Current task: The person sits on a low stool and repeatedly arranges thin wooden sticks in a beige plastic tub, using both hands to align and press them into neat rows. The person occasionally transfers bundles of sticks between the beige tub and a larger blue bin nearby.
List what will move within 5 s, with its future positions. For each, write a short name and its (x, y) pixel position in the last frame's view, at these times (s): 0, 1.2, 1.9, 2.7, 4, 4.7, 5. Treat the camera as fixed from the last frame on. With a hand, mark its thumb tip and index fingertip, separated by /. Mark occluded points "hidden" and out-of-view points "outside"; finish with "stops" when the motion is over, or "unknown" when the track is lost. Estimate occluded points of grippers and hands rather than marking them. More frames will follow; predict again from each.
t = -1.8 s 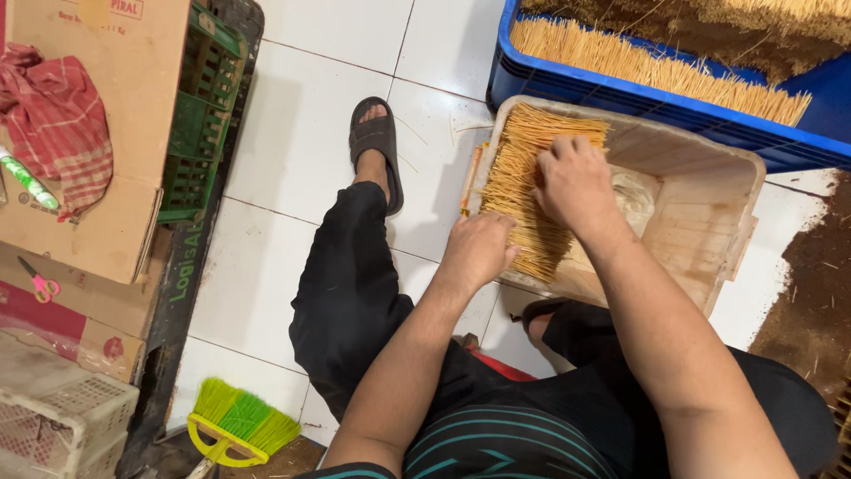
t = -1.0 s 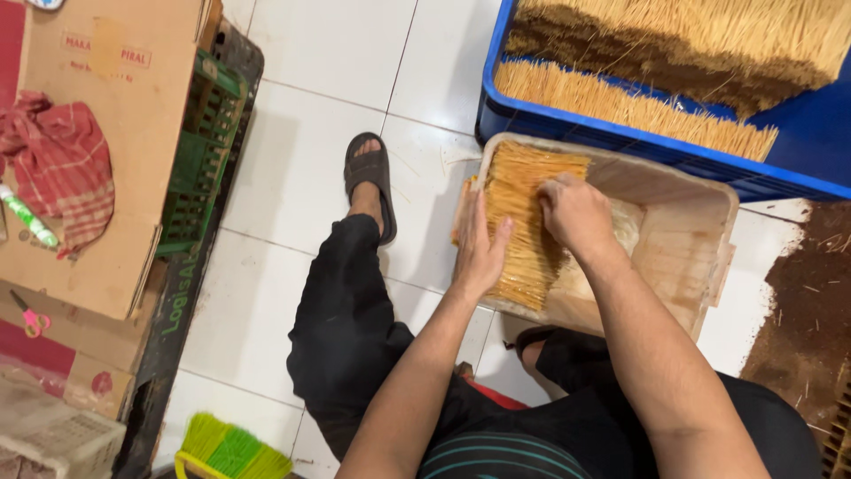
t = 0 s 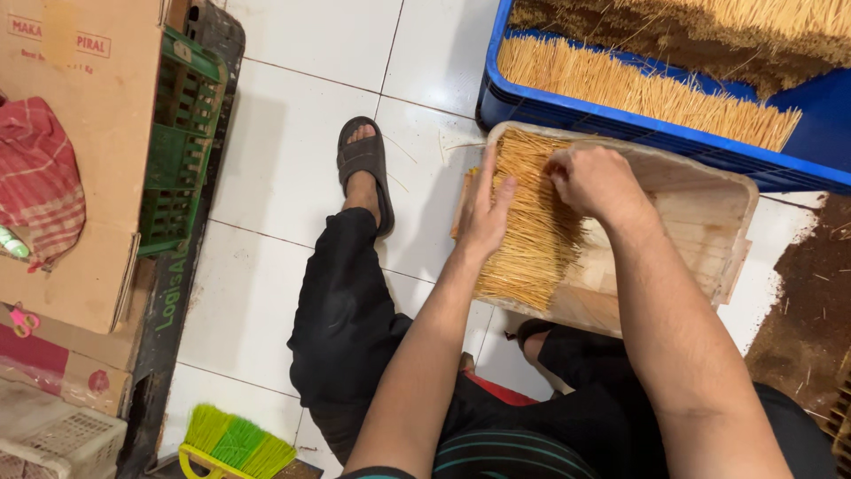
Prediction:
left hand: (509, 180)/(489, 145) (510, 180)/(496, 144) (494, 218)/(482, 180) (484, 259)/(464, 229) (497, 220)/(476, 188) (522, 186)/(495, 151) (483, 172)/(454, 141)
right hand: (554, 175)/(551, 166) (608, 170)/(587, 160) (608, 224)/(570, 206) (556, 262)/(553, 255) (514, 173)/(544, 130) (597, 191)/(591, 180) (618, 208)/(638, 199)

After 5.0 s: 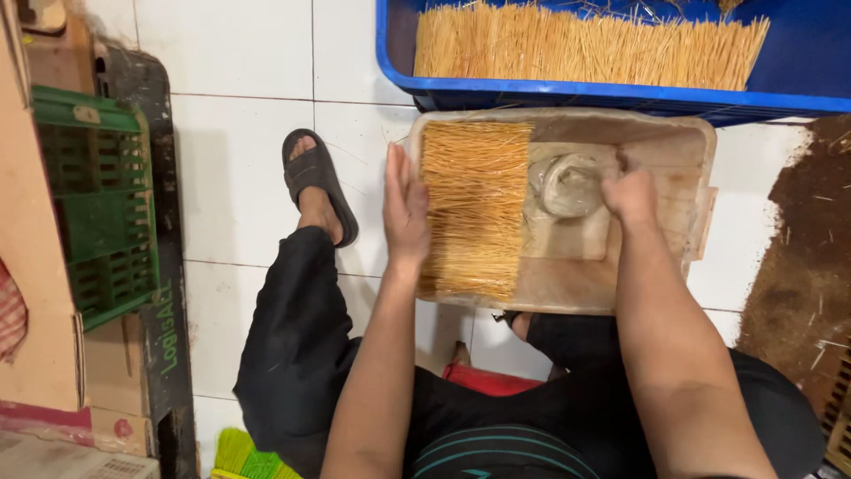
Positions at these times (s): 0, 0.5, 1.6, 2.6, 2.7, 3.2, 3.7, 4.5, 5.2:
clear plastic bag of white powder: (569, 185) (568, 183) (576, 188) (563, 205) stops
left hand: (421, 178)/(390, 143) (485, 209)/(478, 192) (490, 286)/(477, 266) (505, 333)/(509, 290) (505, 334)/(511, 292) (507, 337)/(505, 304) (503, 338)/(505, 298) (507, 345)/(505, 307) (508, 342)/(512, 308)
right hand: (600, 167)/(622, 152) (595, 176)/(603, 167) (573, 208)/(581, 185) (501, 258)/(506, 259) (498, 244)/(509, 246) (471, 265)/(475, 264) (476, 206)/(472, 204) (558, 191)/(555, 184) (463, 243)/(448, 238)

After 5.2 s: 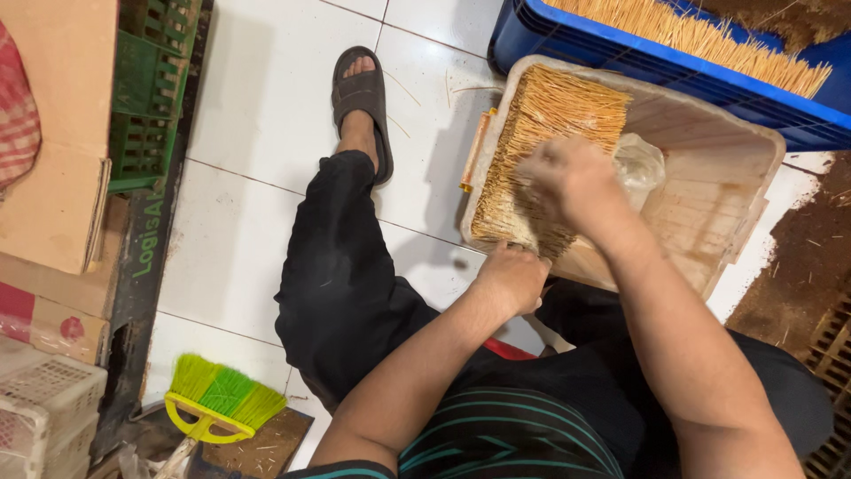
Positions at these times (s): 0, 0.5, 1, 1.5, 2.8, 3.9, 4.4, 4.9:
stack of thin wooden sticks: (545, 154) (545, 154) (545, 154) (545, 154) (545, 154) (545, 154) (545, 154) (548, 176)
left hand: (535, 297)/(541, 267) (534, 297)/(536, 269) (534, 302)/(538, 266) (535, 308)/(532, 278) (546, 305)/(551, 269) (543, 305)/(551, 268) (566, 151)/(543, 113) (532, 98)/(518, 75)
right hand: (532, 181)/(521, 171) (520, 182)/(537, 184) (640, 144)/(643, 142) (586, 193)/(583, 194) (581, 128)/(580, 137) (582, 88)/(570, 84) (648, 89)/(646, 71) (625, 124)/(594, 111)

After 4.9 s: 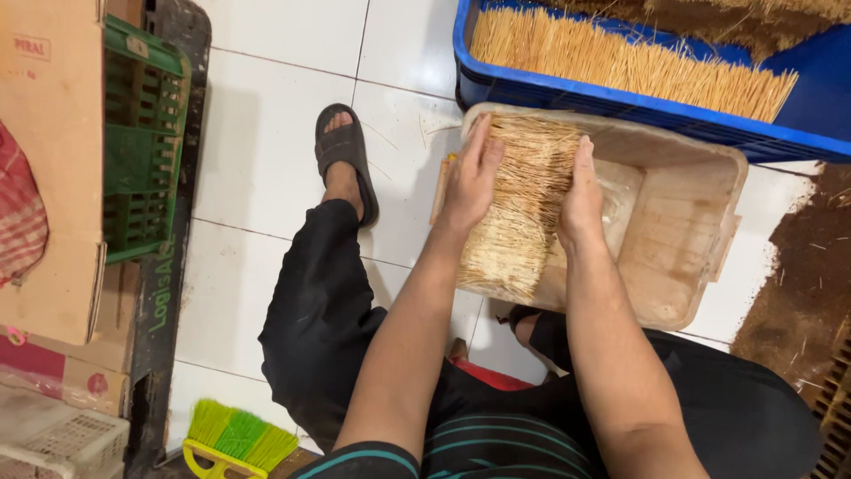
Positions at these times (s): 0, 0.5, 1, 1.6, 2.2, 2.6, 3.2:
left hand: (490, 138)/(479, 113) (464, 175)/(456, 148) (465, 222)/(451, 190) (457, 239)/(446, 206) (496, 311)/(496, 297) (501, 318)/(500, 303) (499, 317)/(497, 298)
right hand: (589, 150)/(563, 137) (602, 192)/(583, 187) (584, 227)/(557, 209) (523, 260)/(534, 240) (500, 267)/(505, 250) (502, 277)/(502, 234) (508, 267)/(498, 234)

